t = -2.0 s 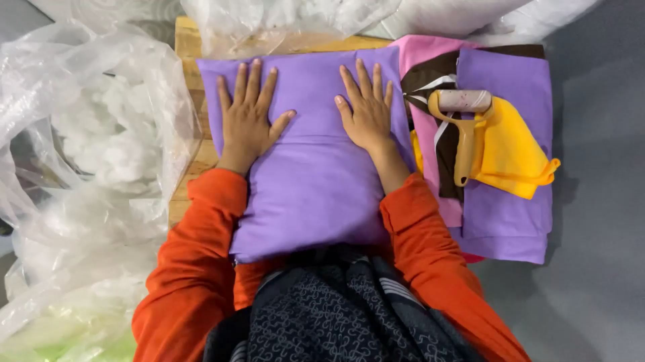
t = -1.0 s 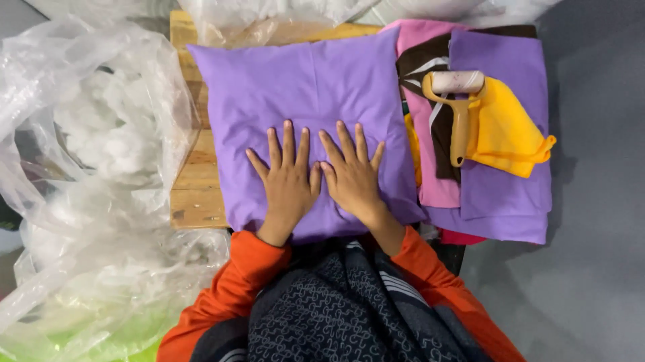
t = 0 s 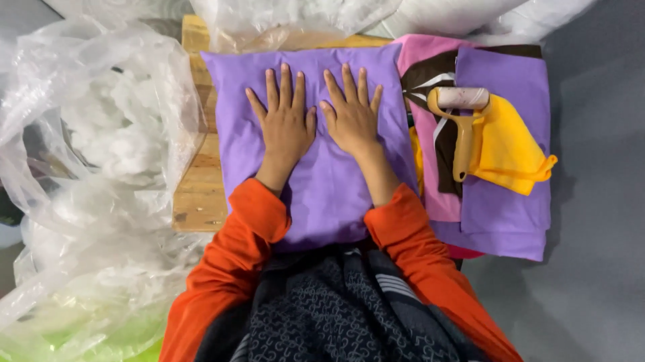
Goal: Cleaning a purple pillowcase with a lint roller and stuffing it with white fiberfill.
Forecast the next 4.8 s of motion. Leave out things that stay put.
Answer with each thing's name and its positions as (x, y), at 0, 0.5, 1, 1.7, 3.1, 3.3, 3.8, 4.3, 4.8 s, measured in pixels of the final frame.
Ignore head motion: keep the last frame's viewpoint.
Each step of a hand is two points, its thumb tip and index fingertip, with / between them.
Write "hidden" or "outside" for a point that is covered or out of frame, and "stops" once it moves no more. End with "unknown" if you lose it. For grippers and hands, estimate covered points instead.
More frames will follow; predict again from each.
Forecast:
left hand: (313, 108)/(301, 73) (304, 98)/(279, 63) (295, 122)/(271, 86) (316, 160)/(293, 122) (221, 173)/(234, 162) (293, 103)/(288, 54) (304, 126)/(274, 93) (313, 98)/(300, 63) (250, 93)/(219, 70)
right hand: (323, 104)/(327, 73) (340, 92)/(350, 64) (342, 115)/(349, 85) (369, 149)/(383, 116) (436, 181)/(428, 170) (405, 110)/(412, 76) (329, 124)/(332, 92) (318, 98)/(318, 68) (373, 84)/(386, 62)

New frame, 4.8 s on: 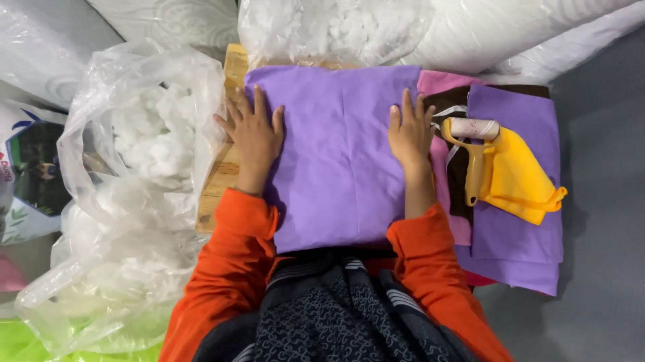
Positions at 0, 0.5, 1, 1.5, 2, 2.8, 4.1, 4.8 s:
lint roller with yellow handle: (474, 147) (474, 147) (474, 147) (474, 147) (475, 149) (297, 154) (294, 188) (403, 242)
left hand: (283, 109)/(257, 89) (308, 159)/(294, 130) (334, 193)/(332, 163) (368, 201)/(365, 165) (324, 197)/(300, 158) (316, 206)/(253, 165) (260, 180)/(255, 169) (259, 177)/(238, 159)
right hand: (393, 109)/(405, 91) (366, 159)/(370, 134) (334, 187)/(337, 158) (383, 189)/(389, 158) (451, 176)/(477, 152) (308, 177)/(300, 157) (315, 204)/(303, 187) (429, 264)/(413, 240)

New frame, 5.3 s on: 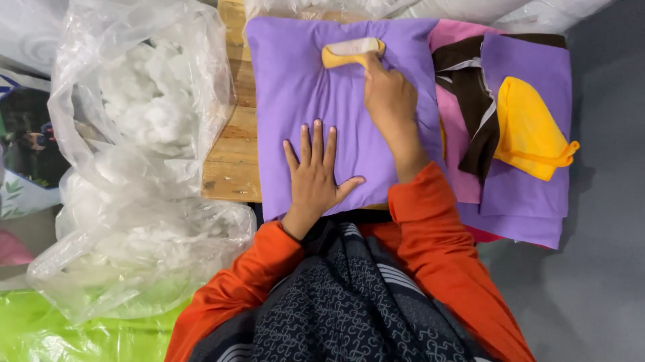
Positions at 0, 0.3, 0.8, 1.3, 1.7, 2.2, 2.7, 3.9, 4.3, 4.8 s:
purple pillow: (348, 116) (348, 116) (348, 116) (348, 116) (348, 116) (348, 116) (348, 116) (431, 192) (389, 105) (337, 105)
lint roller with yellow handle: (360, 58) (371, 82) (439, 168) (420, 36) (437, 171) (329, 150) (417, 190) (515, 125) stops
left hand: (366, 181)/(333, 129) (357, 169)/(325, 126) (392, 185)/(381, 137) (387, 183)/(377, 140) (383, 190)/(374, 144) (322, 191)/(296, 148) (341, 206)/(316, 152) (282, 266)/(251, 224) outside (339, 110)/(319, 72)
right hand: (365, 75)/(365, 53) (377, 99)/(372, 76) (451, 193)/(448, 168) (428, 51)/(425, 38) (455, 198)/(448, 173) (345, 167)/(331, 149) (438, 212)/(428, 189) (595, 204)/(592, 184) (555, 8)/(575, 4) (377, 116)/(386, 89)

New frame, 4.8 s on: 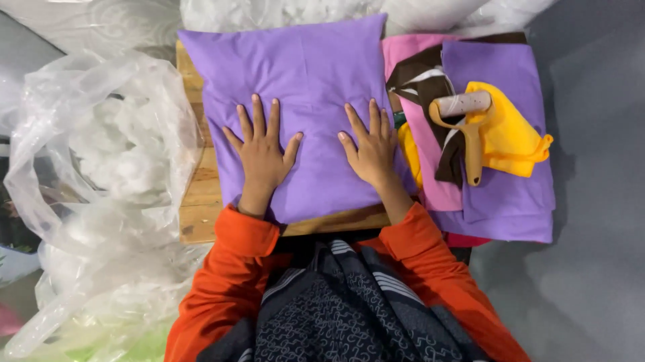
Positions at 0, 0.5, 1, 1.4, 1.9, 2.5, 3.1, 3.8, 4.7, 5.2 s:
lint roller with yellow handle: (467, 125) (469, 123) (257, 133) (245, 122) (284, 161) (333, 194) (323, 80) (401, 180) (388, 146) (336, 126)
left hand: (301, 135)/(276, 101) (345, 206)/(346, 167) (261, 192)/(200, 172) (224, 151)/(211, 140) (223, 140)/(235, 141) (226, 147)/(228, 160) (329, 213)/(337, 184) (337, 205)/(349, 188) (343, 216)/(361, 200) (344, 216)/(359, 203)
right hand: (343, 135)/(348, 107) (476, 149)/(489, 116) (290, 146)/(277, 130) (284, 140)/(269, 121) (327, 184)/(311, 168) (363, 217)/(348, 201) (331, 102)/(328, 81) (418, 212)/(414, 189) (401, 177)/(392, 155) (344, 158)/(337, 141)

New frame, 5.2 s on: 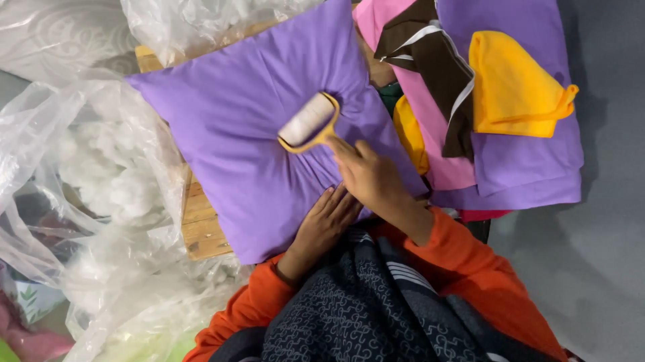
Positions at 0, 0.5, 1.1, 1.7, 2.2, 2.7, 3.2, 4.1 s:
purple pillow: (282, 131) (282, 131) (282, 131) (282, 131) (282, 131) (270, 133) stops
lint roller with yellow handle: (321, 134) (300, 106) (298, 175) (307, 174) (418, 166) (452, 71) (451, 56) (451, 56)
clear plastic packaging bag: hidden hidden hidden hidden hidden (382, 133) (405, 159) (420, 139)
left hand: (350, 215)/(364, 200) (347, 211)/(363, 193) (327, 237)/(334, 226) (323, 237)/(336, 223) (329, 234)/(340, 223) (314, 235)/(311, 220) (399, 149)/(394, 137) (414, 145)/(405, 146)
right hand: (339, 159)/(328, 142) (317, 132)/(304, 115) (325, 196)/(305, 186) (332, 197)/(313, 184) (447, 193)/(431, 166) (403, 134)/(453, 83) (438, 132)/(442, 111) (431, 129)/(454, 110)

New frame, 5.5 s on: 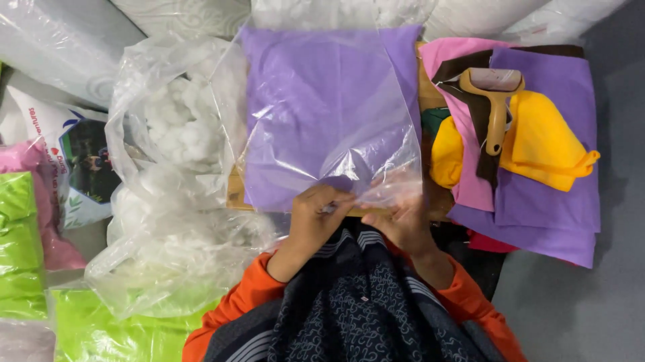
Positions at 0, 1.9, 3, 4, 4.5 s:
purple pillow: (333, 119) (337, 115) (379, 121) (370, 182) (353, 148)
clear plastic packaging bag: (322, 126) (164, 159) (201, 133) (247, 130) (343, 75)
left hand: (358, 200)/(355, 198) (192, 211)/(206, 221) (239, 154)/(269, 112) (316, 145)/(360, 113) (340, 164)/(353, 163)
right hand: (366, 215)/(390, 173) (306, 144)/(316, 102) (417, 127)/(425, 74) (352, 187)/(328, 184) (386, 155)/(429, 96)

